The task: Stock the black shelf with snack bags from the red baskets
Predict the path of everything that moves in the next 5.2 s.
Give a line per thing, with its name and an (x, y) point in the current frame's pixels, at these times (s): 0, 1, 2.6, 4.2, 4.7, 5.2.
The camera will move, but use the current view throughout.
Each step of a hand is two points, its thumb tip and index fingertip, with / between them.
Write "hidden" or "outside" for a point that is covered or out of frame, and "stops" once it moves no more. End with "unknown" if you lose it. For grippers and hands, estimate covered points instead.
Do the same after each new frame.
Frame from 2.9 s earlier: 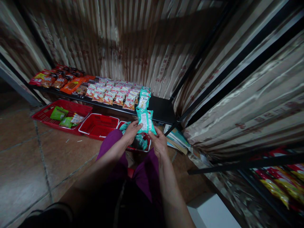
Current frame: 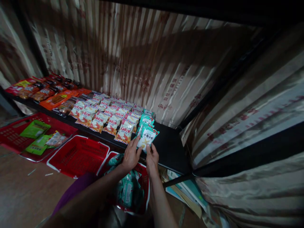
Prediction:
teal and white snack bag: (147, 138) (144, 134) (143, 134) (139, 136) stops
left hand: (141, 147)/(140, 136) (140, 145)/(140, 135) (140, 143)/(139, 134) (130, 199)/(131, 184) unknown
right hand: (148, 144)/(148, 140) (145, 141)/(148, 138) (143, 141)/(149, 137) unknown

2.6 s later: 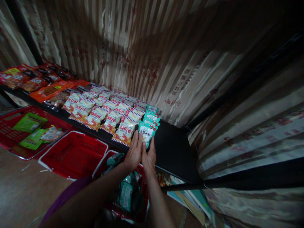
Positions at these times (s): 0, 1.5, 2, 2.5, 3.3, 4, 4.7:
teal and white snack bag: hidden hidden hidden (122, 165) outside outside outside
left hand: (142, 145)/(141, 134) (128, 212)/(129, 193) unknown

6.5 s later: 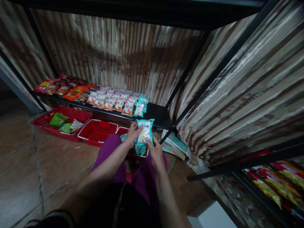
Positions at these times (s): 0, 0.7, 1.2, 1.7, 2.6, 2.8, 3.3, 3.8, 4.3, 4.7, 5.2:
teal and white snack bag: (144, 132) (145, 130) (140, 130) (144, 136) (149, 136) (149, 136) (145, 133) (146, 132) (146, 131) (146, 131) (145, 134)
left hand: (144, 127)/(139, 123) (144, 123)/(143, 123) (136, 121)/(138, 122) (141, 126)/(142, 125) (146, 133)/(146, 133) (147, 136)/(147, 136) (144, 132)/(144, 133) (145, 130)/(143, 132) (145, 130)/(143, 131) (145, 130)/(143, 131) (144, 131)/(142, 133)
right hand: (147, 138)/(148, 133) (145, 142)/(148, 131) (147, 140)/(150, 131) (151, 137)/(151, 132) (154, 137)/(156, 134) (153, 137)/(155, 133) (150, 140)/(155, 133) (146, 143)/(152, 132) (146, 142)/(152, 132) (144, 143)/(152, 132) (144, 145)/(152, 131)

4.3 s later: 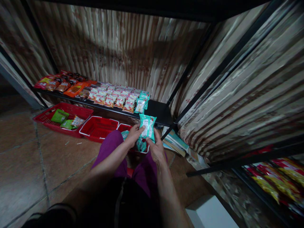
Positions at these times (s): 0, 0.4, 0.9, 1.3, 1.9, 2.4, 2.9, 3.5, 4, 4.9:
teal and white snack bag: (147, 127) (147, 128) (146, 130) (147, 129) (147, 127) (152, 128) (154, 130) (152, 132) (153, 133) (154, 122)
left hand: (146, 126)/(144, 127) (146, 127)/(144, 127) (145, 127)/(144, 129) (146, 127)/(144, 128) (145, 132)/(143, 126) (146, 132)/(149, 129) (145, 133)/(146, 130) (146, 137)/(145, 135) (147, 137)/(145, 135) (146, 126)/(147, 124)
right hand: (147, 138)/(153, 128) (145, 139)/(153, 128) (145, 141)/(153, 127) (146, 140)/(151, 129) (146, 138)/(152, 129) (151, 136)/(153, 130) (153, 137)/(156, 132) (154, 137)/(154, 134) (154, 136)/(153, 134) unknown

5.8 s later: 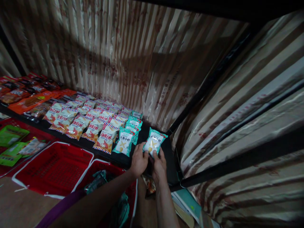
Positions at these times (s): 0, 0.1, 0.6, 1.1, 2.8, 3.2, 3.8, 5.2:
teal and white snack bag: (154, 142) (154, 139) (151, 126) (148, 124) stops
left hand: (145, 151)/(145, 143) (146, 147)/(146, 139) (149, 131)/(146, 126) (149, 127)/(146, 125) (149, 130)/(147, 125) (135, 144)/(138, 134) (128, 146)/(130, 136) (126, 150)/(126, 138)
right hand: (154, 149)/(158, 145) (154, 145)/(159, 141) (152, 130)/(156, 127) (149, 127)/(152, 125) unknown

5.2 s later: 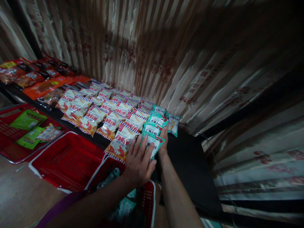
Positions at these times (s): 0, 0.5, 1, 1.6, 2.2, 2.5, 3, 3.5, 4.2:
teal and white snack bag: (151, 147) (147, 153) (145, 150) (145, 144) stops
left hand: (153, 160)/(154, 144) (132, 157)/(131, 141) (127, 152)/(128, 138) (128, 144)/(127, 131) (131, 143)/(125, 129) (133, 144)/(127, 129) (134, 144)/(127, 128) (131, 141)/(127, 128) (129, 141)/(127, 126)
right hand: (167, 128)/(168, 123) (173, 143)/(177, 133) (141, 152)/(150, 140) (142, 147)/(160, 137) (146, 142)/(167, 136) (146, 142)/(163, 133) (146, 142)/(160, 131) stops

